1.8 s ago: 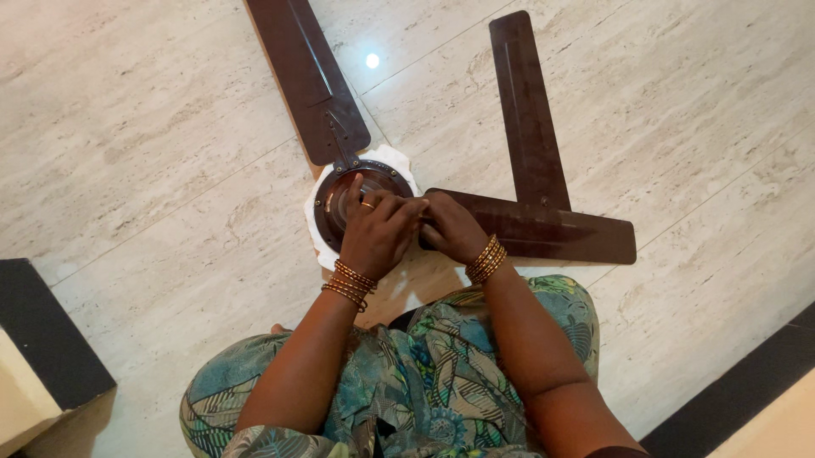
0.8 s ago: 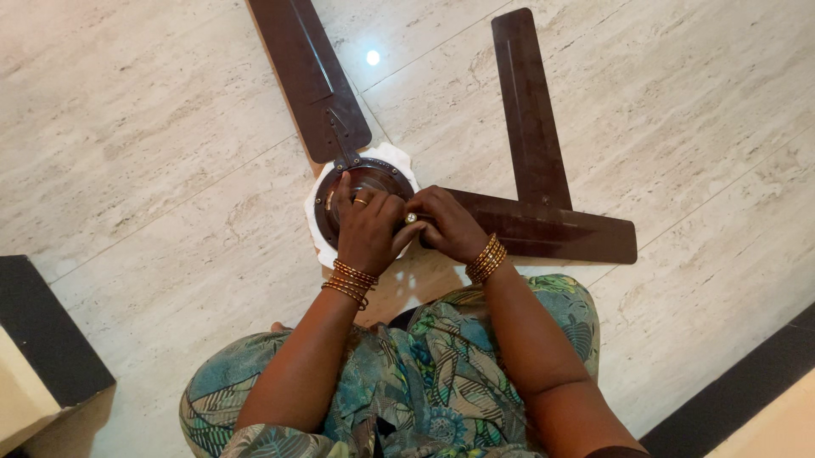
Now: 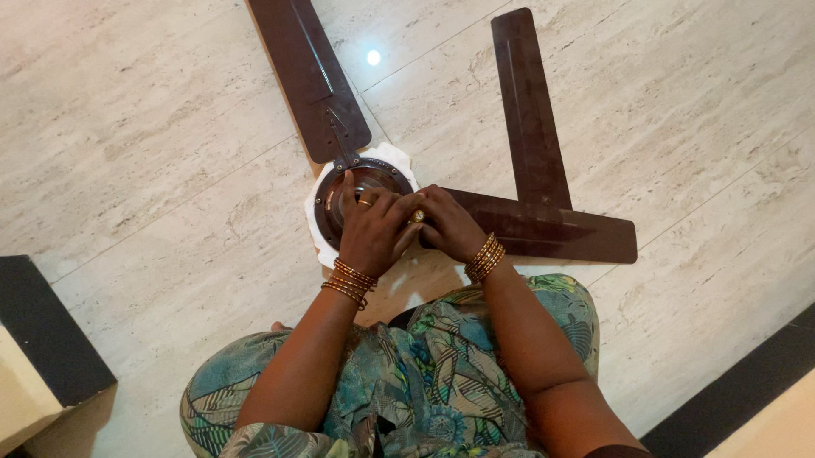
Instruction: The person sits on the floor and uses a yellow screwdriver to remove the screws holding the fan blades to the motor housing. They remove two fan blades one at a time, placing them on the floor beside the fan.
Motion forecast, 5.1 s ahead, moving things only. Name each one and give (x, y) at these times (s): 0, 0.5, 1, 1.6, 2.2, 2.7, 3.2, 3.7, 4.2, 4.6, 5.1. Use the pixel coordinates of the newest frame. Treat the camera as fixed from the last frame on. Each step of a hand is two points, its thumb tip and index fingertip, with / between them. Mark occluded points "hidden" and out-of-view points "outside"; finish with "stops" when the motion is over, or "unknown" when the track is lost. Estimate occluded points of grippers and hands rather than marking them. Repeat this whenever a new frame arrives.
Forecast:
yellow screwdriver: (418, 216) (414, 216) (415, 216) (415, 212) (415, 218) (417, 211) (415, 211) (417, 208) (414, 213) (436, 190) (431, 192)
left hand: (419, 222)/(416, 198) (419, 224)/(416, 202) (417, 225)/(416, 203) (416, 219)/(414, 202) (420, 222)/(409, 208) (423, 222)/(411, 201) (419, 220)/(415, 193) (418, 219)/(415, 196) (417, 217)/(414, 200) (401, 203)/(398, 184) (399, 203)/(399, 194)
right hand: (419, 226)/(411, 200) (418, 228)/(412, 205) (417, 228)/(412, 205) (417, 227)/(411, 203) (414, 228)/(412, 205) (415, 226)/(413, 204) (415, 223)/(413, 201) (416, 222)/(413, 200) (418, 225)/(409, 201) (428, 195)/(427, 185) (417, 200)/(429, 191)

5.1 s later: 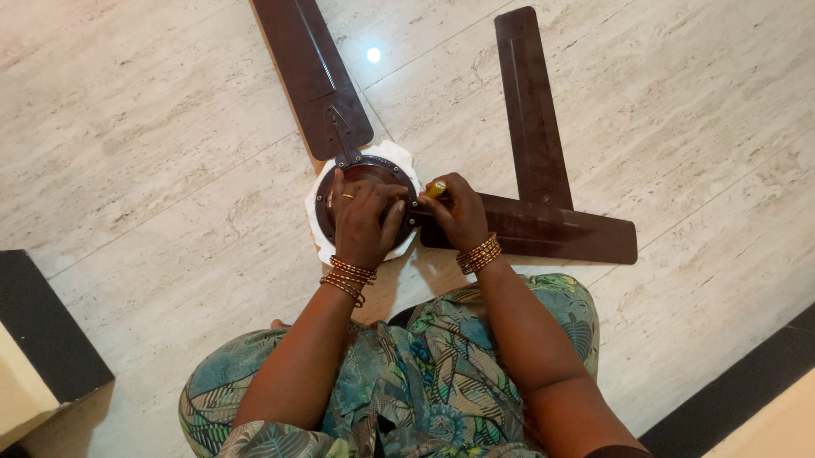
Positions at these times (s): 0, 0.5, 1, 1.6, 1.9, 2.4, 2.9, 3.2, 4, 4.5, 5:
yellow screwdriver: (433, 191) (428, 191) (419, 202) (409, 204) (418, 201) (417, 201) (412, 201) (364, 201) (356, 194) stops
left hand: (402, 201)/(402, 192) (403, 201)/(404, 193) (415, 210)/(417, 194) (417, 208)/(409, 193) (416, 208)/(416, 189) (422, 209)/(412, 191) (418, 206)/(416, 185) (355, 172)/(341, 181) (377, 204)/(362, 186) stops
right hand: (419, 198)/(432, 189) (417, 196)/(431, 187) (417, 212)/(410, 186) (416, 219)/(413, 193) (420, 210)/(418, 188) (420, 210)/(417, 192) (412, 215)/(413, 191) (430, 196)/(433, 190) (425, 203)/(423, 198) (414, 228)/(421, 216) (415, 229)/(410, 227)

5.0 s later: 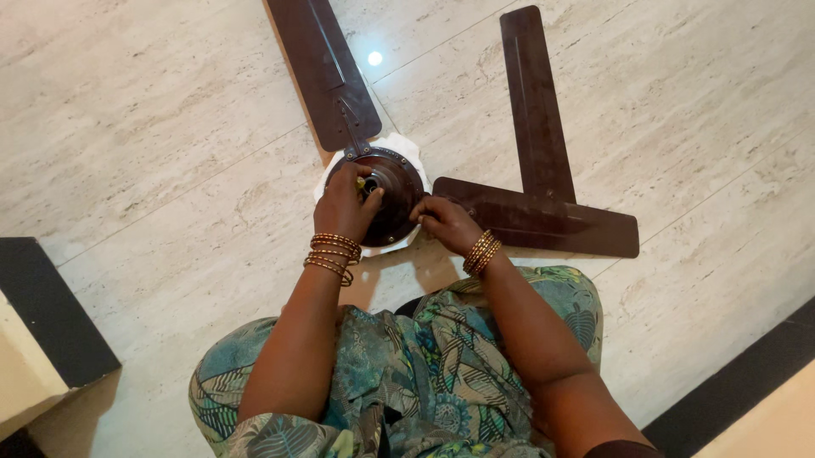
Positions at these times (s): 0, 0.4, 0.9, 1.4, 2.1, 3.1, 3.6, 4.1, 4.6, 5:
brown fan blade: (535, 220) (535, 220) (535, 220) (535, 220) (535, 220) (536, 221) (564, 210) (515, 130) (508, 127) (510, 121)
right hand: (419, 219)/(415, 217) (419, 272)/(416, 269) (430, 247)/(420, 235) (447, 249)/(449, 237) (428, 254)/(426, 239) (433, 232)/(444, 198) (488, 194)/(471, 170) (514, 199)/(502, 183) (505, 220)/(484, 207) (515, 228)/(486, 216)

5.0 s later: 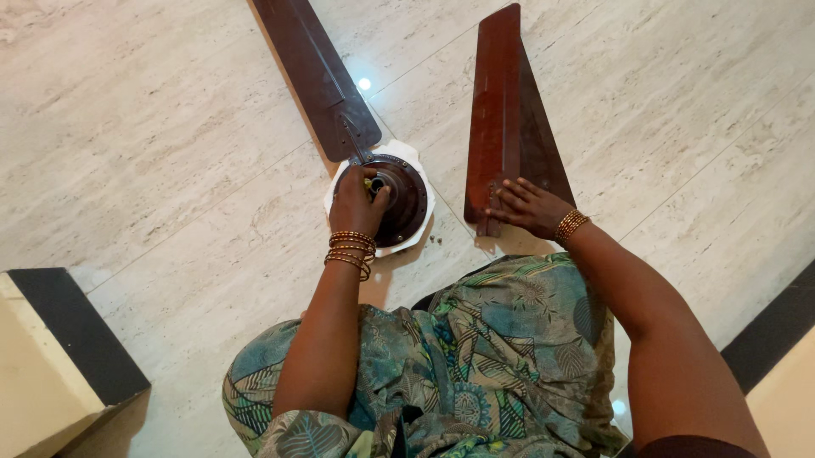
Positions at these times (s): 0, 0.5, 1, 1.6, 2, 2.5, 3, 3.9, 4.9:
yellow screwdriver: (368, 183) (367, 185) (367, 184) (366, 183) (367, 185) (342, 184) hidden hidden hidden
round brown fan motor housing: (379, 200) (379, 200) (379, 200) (379, 200) (379, 200) (379, 200) (379, 200) (364, 200) (342, 206)
white foam base: (379, 200) (379, 200) (379, 200) (379, 200) (379, 200) (379, 200) (379, 200) (362, 201) (346, 208)
brown fan blade: (495, 117) (500, 122) (499, 124) (499, 124) (516, 121) (506, 124) stops
brown fan blade: (312, 67) (312, 67) (312, 67) (312, 67) (312, 67) (312, 67) (312, 67) (336, 55) (392, 61)
left hand: (388, 188)/(371, 176) (389, 188)/(371, 175) (388, 189)/(372, 176) (388, 189)/(372, 176) (388, 190)/(372, 177) (352, 180)/(347, 174) (327, 232)/(315, 225) (303, 218)/(299, 211) (292, 213)/(282, 203)
right hand: (516, 218)/(486, 210) (514, 219)/(492, 214) (514, 219)/(491, 213) (483, 236)/(475, 218) (510, 219)/(511, 209) (469, 211)/(469, 203) (434, 209)/(437, 201) (409, 202)/(412, 185) (405, 206)/(404, 182)

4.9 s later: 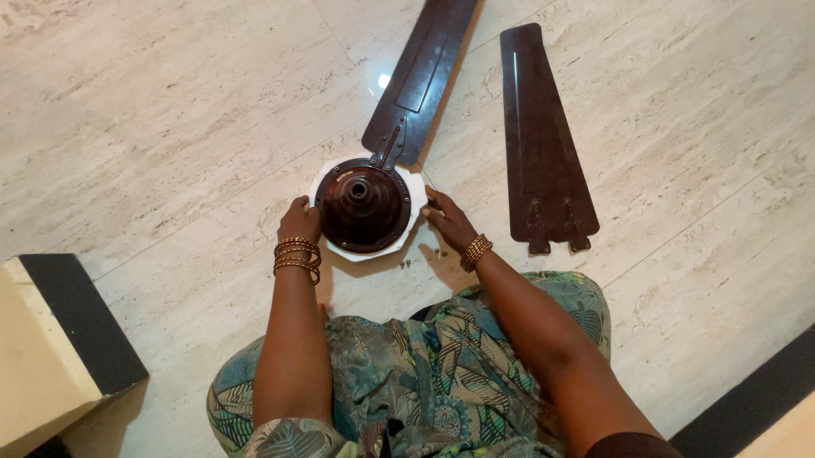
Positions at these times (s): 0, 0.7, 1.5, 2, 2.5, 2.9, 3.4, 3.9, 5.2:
yellow screwdriver: hidden hidden hidden hidden (408, 228) (450, 179) (427, 173) (424, 176) (414, 181)
brown fan blade: (425, 66) (486, 103) (486, 101) (488, 98) (488, 98) (488, 96) stops
left hand: (313, 207)/(305, 197) (295, 202)/(300, 192) (306, 202)/(311, 193) (288, 189)/(292, 180) (428, 225)/(431, 189) (399, 209)/(365, 162) (380, 202)/(370, 181) stops
right hand: (425, 210)/(426, 186) (426, 231)/(425, 227) (427, 216)/(427, 200) (439, 210)/(440, 192) (411, 238)/(415, 214) (440, 184)/(450, 165) (422, 173)/(429, 164) (423, 179)/(425, 167) (405, 193)/(411, 169)

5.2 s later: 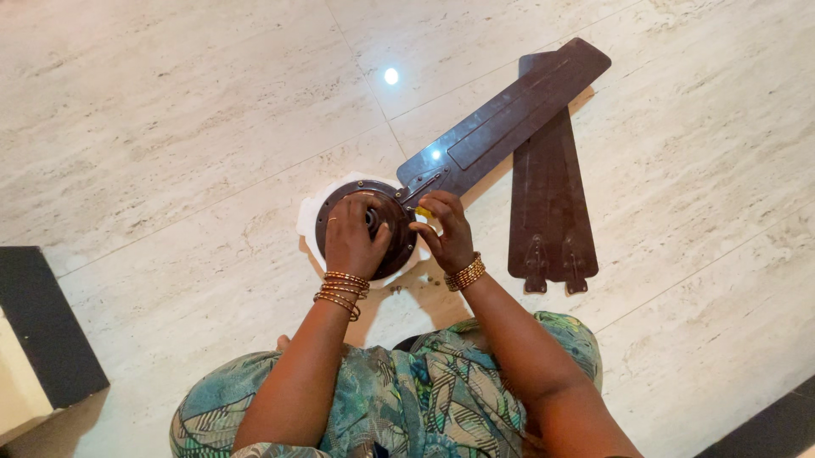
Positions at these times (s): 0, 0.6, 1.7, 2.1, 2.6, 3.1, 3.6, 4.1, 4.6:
yellow screwdriver: (424, 212) (424, 212) (417, 218) (411, 216) (417, 203) (413, 210) (419, 202) (423, 203) (418, 195)
left hand: (385, 226)/(373, 204) (387, 226)/(375, 203) (412, 224)/(410, 207) (413, 221)/(403, 211) (383, 209)/(376, 196) (385, 211)/(379, 198) stops
right hand: (412, 223)/(423, 201) (418, 214)/(416, 201) (410, 220)/(420, 172) (409, 219)/(413, 201) (416, 207)/(416, 181) (406, 209)/(413, 195) (416, 204)/(418, 184) (409, 203)/(421, 190) (410, 197)/(414, 177)

